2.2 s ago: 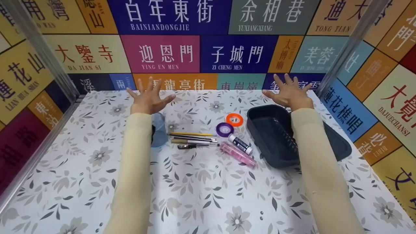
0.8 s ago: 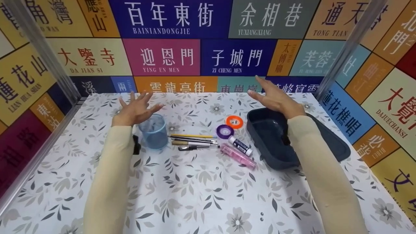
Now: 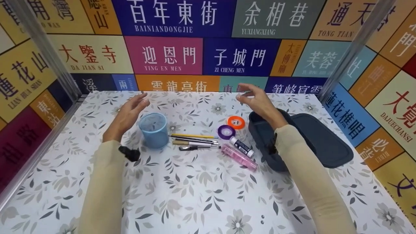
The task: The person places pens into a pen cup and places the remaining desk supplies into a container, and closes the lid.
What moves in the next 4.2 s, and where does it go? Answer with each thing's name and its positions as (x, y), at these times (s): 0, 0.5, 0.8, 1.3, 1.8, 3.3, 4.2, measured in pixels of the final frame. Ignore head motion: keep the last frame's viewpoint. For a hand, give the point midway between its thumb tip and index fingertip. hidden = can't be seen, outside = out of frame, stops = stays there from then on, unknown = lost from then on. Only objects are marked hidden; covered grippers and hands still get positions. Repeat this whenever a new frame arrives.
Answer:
left hand: (152, 93) (147, 100) (147, 109) (153, 118) (155, 121) stops
right hand: (241, 88) (229, 96) (224, 103) (220, 110) (216, 116) (212, 131) (215, 118)

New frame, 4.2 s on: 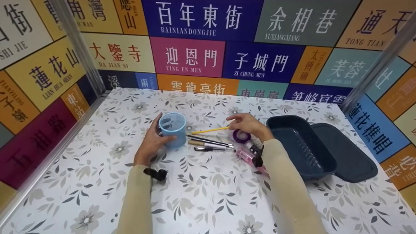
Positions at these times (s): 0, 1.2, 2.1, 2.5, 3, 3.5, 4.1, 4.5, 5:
yellow pencil: (211, 130) (206, 116) (204, 113) (197, 112) (195, 102) (189, 110) (189, 117) (184, 121) (183, 122)
right hand: (232, 121) (227, 99) (215, 91) (211, 86) (214, 81) (208, 89) (207, 98) (203, 104) (214, 115)

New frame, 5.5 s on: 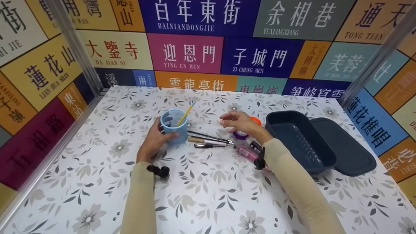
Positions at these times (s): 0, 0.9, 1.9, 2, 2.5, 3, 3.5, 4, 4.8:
black pencil: (209, 136) (209, 136) (210, 134) (209, 133) (209, 133) (210, 131) (209, 123) (210, 119) (208, 115)
right hand: (225, 118) (226, 131) (227, 136) (228, 136) (226, 134) (227, 128) (226, 114) (227, 100) (214, 86)

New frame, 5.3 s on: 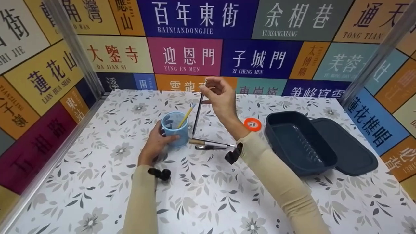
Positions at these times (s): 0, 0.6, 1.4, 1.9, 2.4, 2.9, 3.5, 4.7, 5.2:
black pencil: (198, 112) (190, 107) (190, 116) (186, 118) stops
right hand: (206, 80) (205, 81) (208, 94) (202, 99) (204, 101) (211, 102) (221, 117) (230, 135) (230, 138)

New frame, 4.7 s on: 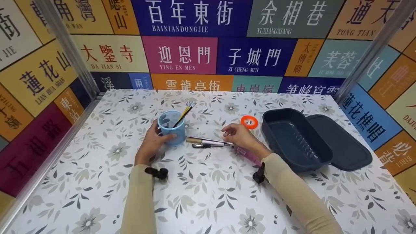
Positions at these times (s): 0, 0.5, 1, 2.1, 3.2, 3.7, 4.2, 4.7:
black pencil: (210, 140) (210, 140) (210, 138) (211, 128) (211, 132) (202, 124) (195, 115) (196, 107)
right hand: (227, 133) (227, 136) (227, 136) (232, 114) (227, 108) (221, 101) (219, 94) (219, 89)

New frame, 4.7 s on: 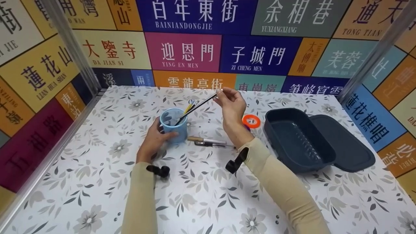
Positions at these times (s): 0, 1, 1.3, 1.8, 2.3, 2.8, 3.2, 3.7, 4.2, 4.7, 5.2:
black pencil: (199, 105) (189, 113) (187, 115) (183, 118) stops
right hand: (223, 87) (209, 92) (207, 95) (203, 98) (210, 101) (215, 112) (218, 121) (218, 129) (219, 133) (221, 137) (222, 139)

